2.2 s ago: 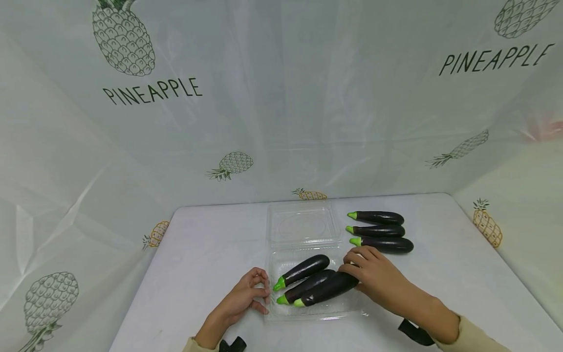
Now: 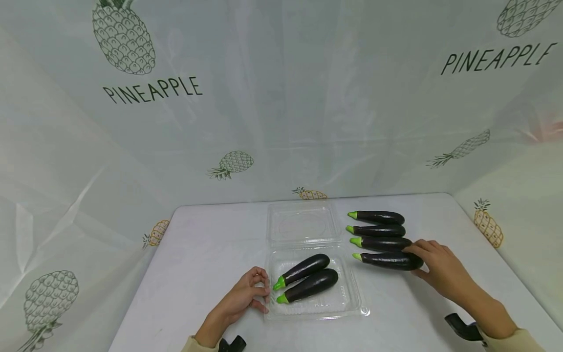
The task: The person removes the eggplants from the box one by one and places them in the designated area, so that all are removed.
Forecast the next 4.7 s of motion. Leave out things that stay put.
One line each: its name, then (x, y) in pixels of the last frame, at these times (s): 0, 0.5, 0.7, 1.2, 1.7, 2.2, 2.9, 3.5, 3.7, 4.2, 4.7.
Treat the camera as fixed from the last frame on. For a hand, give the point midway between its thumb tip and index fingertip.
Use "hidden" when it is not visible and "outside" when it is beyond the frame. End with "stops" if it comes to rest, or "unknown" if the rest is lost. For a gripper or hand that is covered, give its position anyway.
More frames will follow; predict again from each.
right hand: (414, 267) (413, 268) (410, 268) (409, 267) (397, 267) (359, 277) (330, 285) (327, 287) (328, 286) (330, 287) (334, 280)

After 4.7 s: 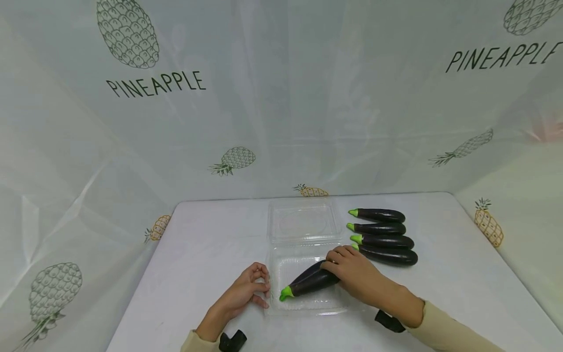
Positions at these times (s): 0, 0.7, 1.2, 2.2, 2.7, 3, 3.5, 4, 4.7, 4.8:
dark purple eggplant: (315, 281) (337, 266) (359, 258) (389, 255) (392, 263) (390, 266) (390, 272) stops
right hand: (334, 277) (359, 266) (381, 261) (413, 262) (416, 270) (414, 274) (413, 279) (411, 281) (383, 271) (377, 269)

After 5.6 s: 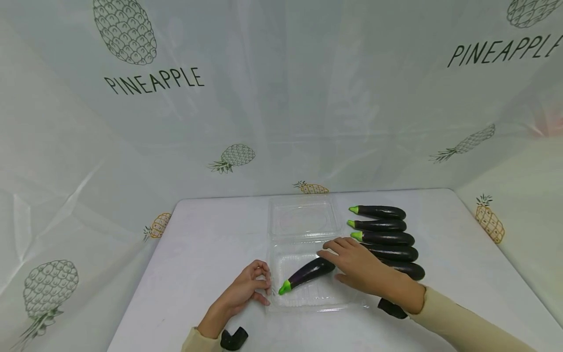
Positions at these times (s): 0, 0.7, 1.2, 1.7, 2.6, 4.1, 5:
dark purple eggplant: (309, 272) (308, 272) (310, 275) (312, 277) (351, 260) (403, 281) (397, 288)
right hand: (331, 269) (322, 275) (325, 279) (327, 271) (371, 260) (424, 291) (418, 297)

